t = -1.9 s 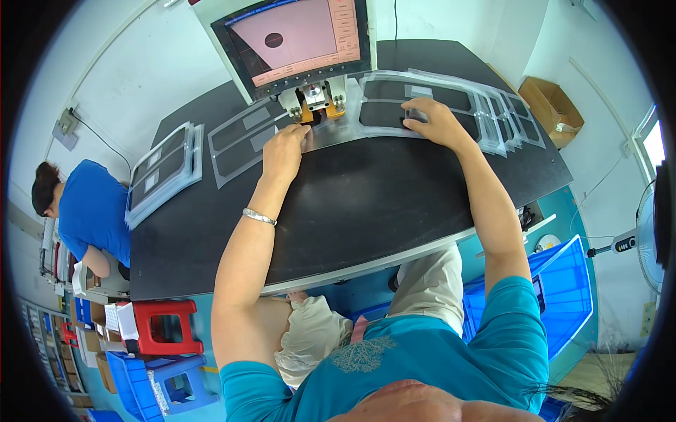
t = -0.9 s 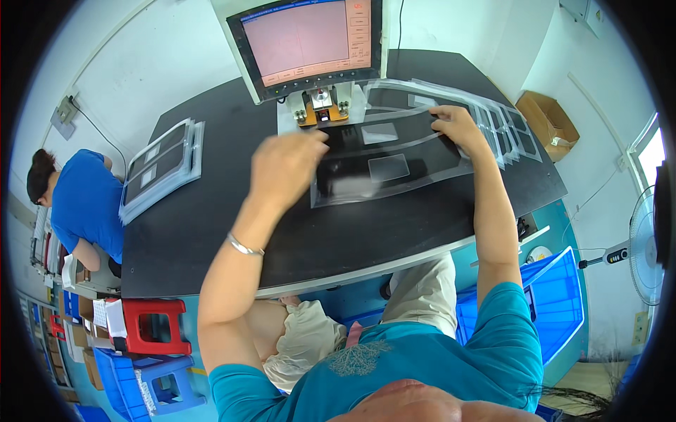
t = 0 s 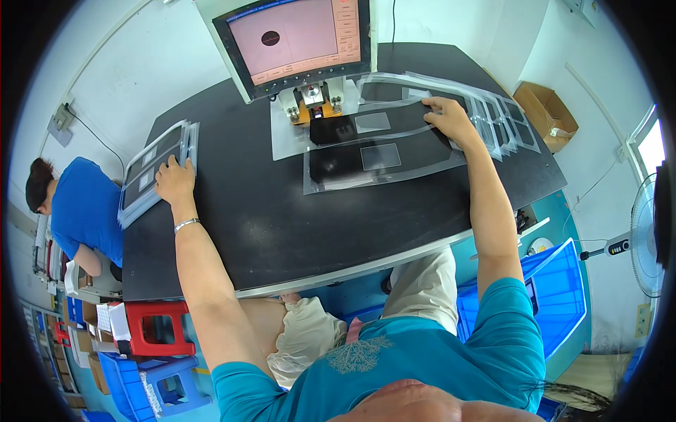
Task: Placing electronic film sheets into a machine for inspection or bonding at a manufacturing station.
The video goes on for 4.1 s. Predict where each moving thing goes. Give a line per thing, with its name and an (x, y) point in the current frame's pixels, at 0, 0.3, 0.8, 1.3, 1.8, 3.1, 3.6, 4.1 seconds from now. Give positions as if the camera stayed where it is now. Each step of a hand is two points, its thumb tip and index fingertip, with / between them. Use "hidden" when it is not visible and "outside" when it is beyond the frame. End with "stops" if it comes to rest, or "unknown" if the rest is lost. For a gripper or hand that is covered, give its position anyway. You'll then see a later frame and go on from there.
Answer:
black film sheet with clear border: (377, 140) (377, 140) (381, 125) (380, 124) (383, 112) (419, 107) (416, 100) (416, 100)
black film sheet with clear border: (151, 165) (152, 165) (151, 166) (151, 166) (150, 167) (271, 164) (274, 156) (273, 156)
left hand: (183, 159)/(171, 157) (179, 155)/(171, 159) (180, 162)/(172, 157) (183, 164)/(173, 157) (176, 156)/(170, 157) (324, 183)/(342, 159) (326, 179)/(344, 157) (329, 183)/(337, 157)
right hand: (426, 117)/(424, 103) (425, 117)/(423, 103) (429, 110)/(431, 94) (428, 110)/(431, 93) (433, 103)/(440, 86) (454, 106)/(461, 86) (413, 113)/(412, 95) (406, 119)/(405, 100)

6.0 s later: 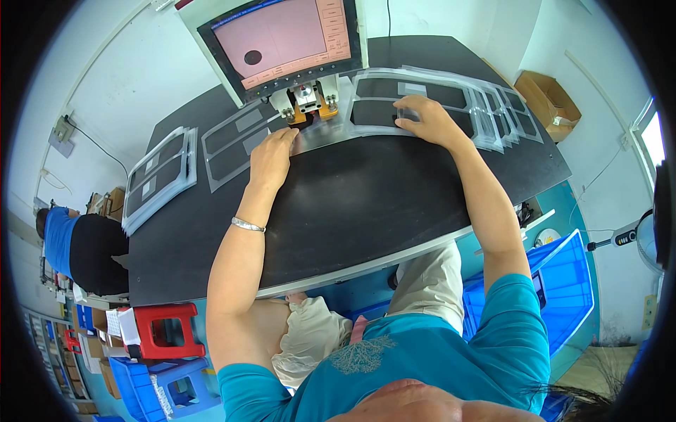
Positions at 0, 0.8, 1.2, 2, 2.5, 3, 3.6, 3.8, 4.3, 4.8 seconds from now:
black film sheet with clear border: (254, 132) (375, 143) (380, 141) (377, 141) (374, 138) (374, 137) (376, 119) (375, 118) (376, 118) (376, 105)
left hand: (284, 144)/(295, 131) (253, 135)/(249, 123) (186, 167)/(171, 164) (180, 162)/(169, 161) (321, 163)/(315, 141) (321, 164)/(315, 143) (334, 167)/(324, 140) (332, 166)/(324, 140) (194, 159)/(174, 153) (173, 164)/(168, 162)
right hand: (400, 123)/(398, 105) (425, 114)/(420, 102) (431, 112)/(427, 100) (431, 110)/(428, 100) (429, 110)/(425, 98) (428, 111)/(425, 99) (428, 102)/(429, 86) (427, 102)/(429, 86) (422, 102)/(428, 87) (428, 96)/(434, 79)

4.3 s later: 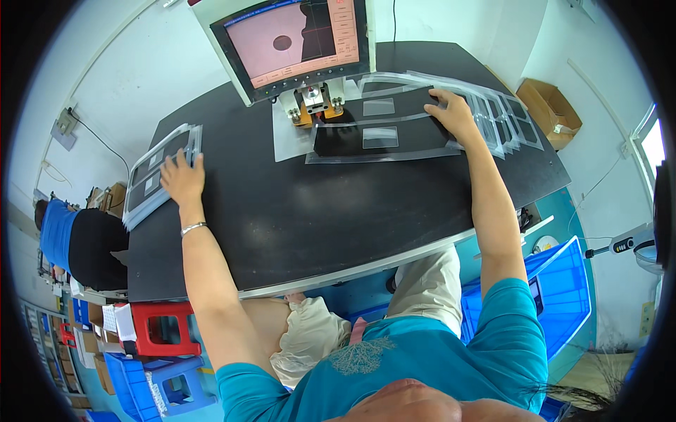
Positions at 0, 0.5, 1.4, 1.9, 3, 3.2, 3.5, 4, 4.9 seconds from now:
black film sheet with clear border: (380, 121) (381, 109) (385, 105) (421, 106) (428, 108) stops
black film sheet with clear border: (157, 169) (157, 170) (229, 151) (271, 163) (271, 159) (272, 159) (268, 147) (267, 143) (260, 128)
left hand: (198, 156)/(178, 149) (176, 161)/(172, 158) (284, 152)/(287, 139) (337, 179)/(341, 162) (336, 182)/(341, 160) (324, 189)/(332, 164) (322, 165)/(324, 146) (319, 160)/(322, 142) (299, 137)/(306, 128)
right hand: (426, 107)/(432, 92) (431, 101)/(438, 85) (430, 103)/(439, 85) (446, 103)/(454, 86) (403, 126)/(404, 110) (405, 125)/(407, 109) (404, 125)/(404, 111) (377, 133)/(375, 109) (377, 142)/(371, 123)

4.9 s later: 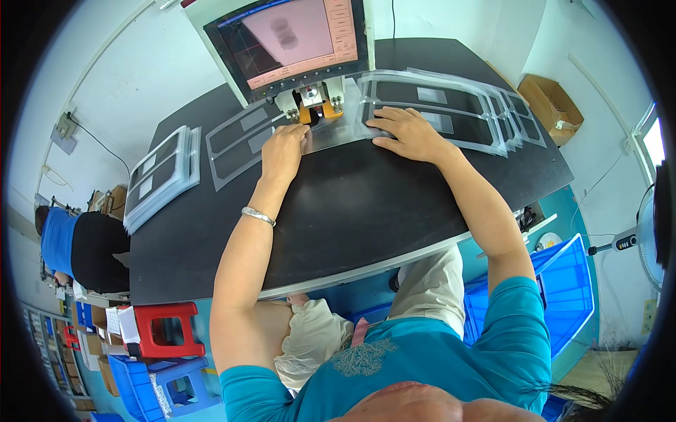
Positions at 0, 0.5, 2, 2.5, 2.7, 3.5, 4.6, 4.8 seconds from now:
black film sheet with clear border: (258, 130) (256, 131) (257, 129) (259, 130) (295, 151) (385, 132) (383, 120) (382, 118)
left hand: (299, 137)/(306, 128) (298, 138)/(305, 128) (299, 139)/(304, 132) (297, 140)/(306, 131) (334, 167)/(347, 153) (343, 164)/(333, 143) (182, 169)/(170, 166) (182, 169)/(170, 166)
right hand: (377, 141)/(372, 122) (380, 129)/(377, 117) (382, 124)/(378, 117) (382, 126)/(377, 117) (378, 124)/(374, 124) (442, 111)/(437, 103) (433, 105)/(436, 89) (433, 105)/(435, 88)

